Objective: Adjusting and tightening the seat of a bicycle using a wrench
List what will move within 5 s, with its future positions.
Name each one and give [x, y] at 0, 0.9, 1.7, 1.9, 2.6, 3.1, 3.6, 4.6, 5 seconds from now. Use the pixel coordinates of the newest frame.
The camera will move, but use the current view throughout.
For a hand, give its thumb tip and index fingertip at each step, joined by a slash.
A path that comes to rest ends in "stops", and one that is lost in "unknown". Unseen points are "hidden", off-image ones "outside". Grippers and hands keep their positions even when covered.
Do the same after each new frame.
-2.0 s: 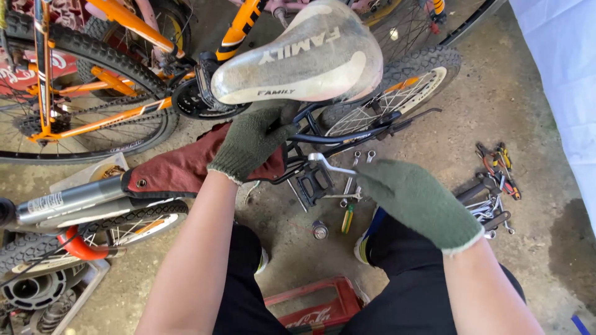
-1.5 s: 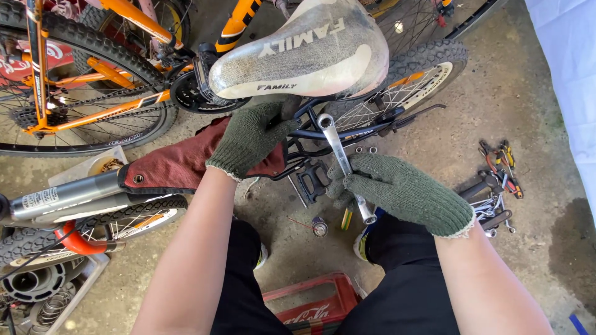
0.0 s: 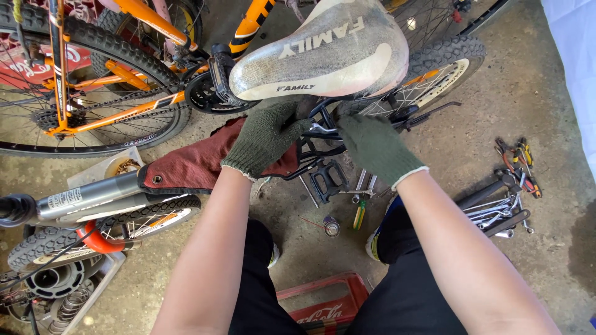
silver double-ended ring wrench: [352, 137] [321, 157] [362, 133] [364, 130] [366, 120] [349, 141] [348, 144] [364, 119] [365, 118]
right hand: [345, 135]/[342, 122] [316, 149]/[310, 125] [333, 140]/[331, 130] [337, 138]/[337, 133] [331, 126]/[331, 124] [327, 147]/[319, 139] [318, 153]/[320, 144] [333, 129]/[329, 128] [331, 132]/[335, 131]

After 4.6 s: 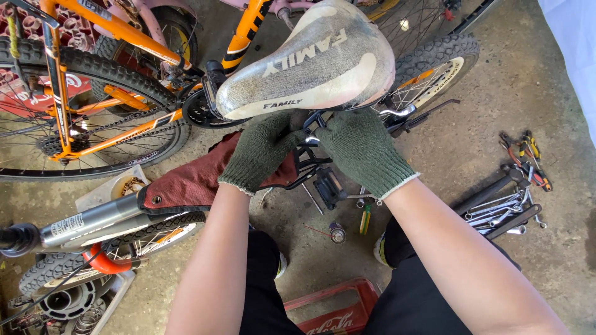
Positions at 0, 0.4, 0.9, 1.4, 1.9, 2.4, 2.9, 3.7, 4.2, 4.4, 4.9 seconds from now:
silver double-ended ring wrench: [359, 125] [361, 123] [344, 144] [350, 155] [362, 137] [361, 131] [360, 126] [340, 143] [343, 144] [341, 143] [364, 145]
right hand: [329, 136]/[325, 135] [328, 139]/[331, 137] [310, 147]/[313, 141] [322, 158]/[325, 149] [332, 142]/[335, 143] [335, 137]/[337, 139] [326, 138]/[331, 136] [311, 145]/[316, 134] [323, 146]/[318, 135] [327, 146]/[322, 136] [340, 151]/[337, 145]

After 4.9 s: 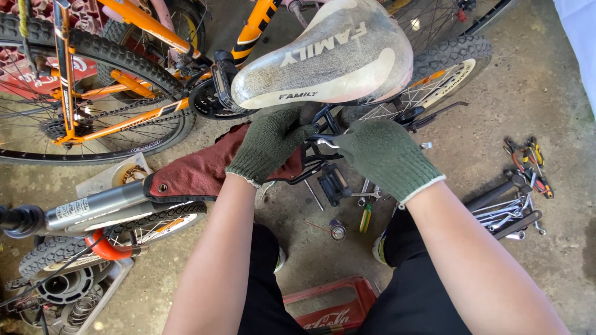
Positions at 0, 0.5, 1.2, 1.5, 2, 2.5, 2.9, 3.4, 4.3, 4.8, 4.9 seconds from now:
silver double-ended ring wrench: [370, 143] [367, 132] [346, 141] [347, 141] [346, 144] [364, 145] [369, 127] [367, 134] [353, 138] [348, 139] [348, 140]
right hand: [345, 148]/[342, 142] [335, 141]/[336, 136] [334, 145]/[332, 135] [332, 147]/[334, 135] [332, 153]/[337, 142] [345, 149]/[346, 144] [347, 121]/[354, 118] [345, 127]/[352, 126] [337, 143]/[337, 123] [334, 142]/[332, 136] [332, 138]/[336, 135]

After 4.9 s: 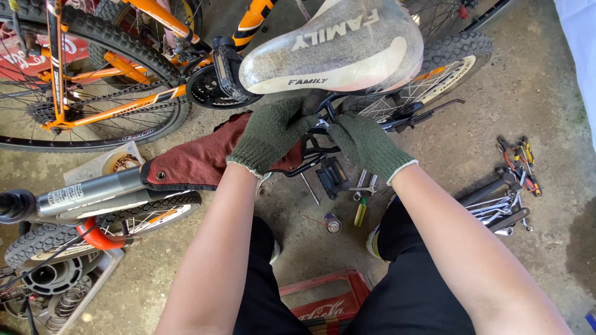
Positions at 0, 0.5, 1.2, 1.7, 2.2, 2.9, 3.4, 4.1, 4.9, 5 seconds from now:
silver double-ended ring wrench: [348, 133] [352, 133] [365, 133] [373, 132] [370, 124] [362, 120] [352, 128] [363, 140] [363, 130] [364, 130]
right hand: [334, 131]/[336, 128] [335, 137]/[344, 130] [353, 137]/[356, 132] [360, 126]/[362, 118] [352, 112]/[358, 108] [360, 111]/[360, 96] [341, 139]/[344, 124] [347, 143]/[349, 138] [341, 133]/[348, 131] [339, 126]/[345, 126]

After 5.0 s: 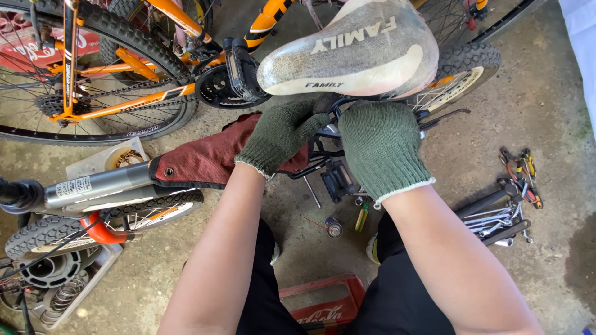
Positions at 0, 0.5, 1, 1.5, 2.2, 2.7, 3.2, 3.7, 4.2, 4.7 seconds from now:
silver double-ended ring wrench: [372, 133] [371, 131] [372, 125] [356, 133] [364, 150] [367, 142] [369, 140] [375, 120] [367, 124] [356, 133]
grey and white FAMILY bicycle seat: [358, 49] [354, 49] [352, 49] stops
right hand: [347, 129]/[353, 129] [350, 125]/[355, 126] [355, 125]/[359, 126] [349, 135]/[345, 127] [356, 153]/[355, 147] [344, 164]/[341, 153] [334, 152]/[334, 139] [349, 116]/[351, 103] [357, 116]/[359, 111] [347, 142]/[344, 130]

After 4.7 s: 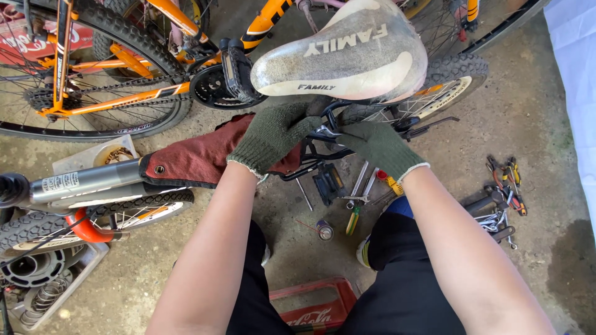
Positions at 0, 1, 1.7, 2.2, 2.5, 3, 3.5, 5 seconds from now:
silver double-ended ring wrench: [352, 135] [367, 136] [366, 139] [366, 137] [365, 137] [366, 137] [364, 138] [359, 134]
left hand: [316, 118]/[317, 110] [316, 119]/[315, 112] [317, 131]/[311, 117] [318, 120]/[319, 107] [321, 116]/[320, 101] [320, 120]/[315, 109] [316, 118]/[313, 109] [315, 114]/[316, 101]
right hand: [343, 143]/[341, 132] [360, 141]/[361, 135] [363, 137]/[370, 138] [360, 132]/[364, 123] [359, 133]/[361, 117] [358, 137]/[365, 137] [358, 131]/[364, 129] [353, 139]/[346, 127]

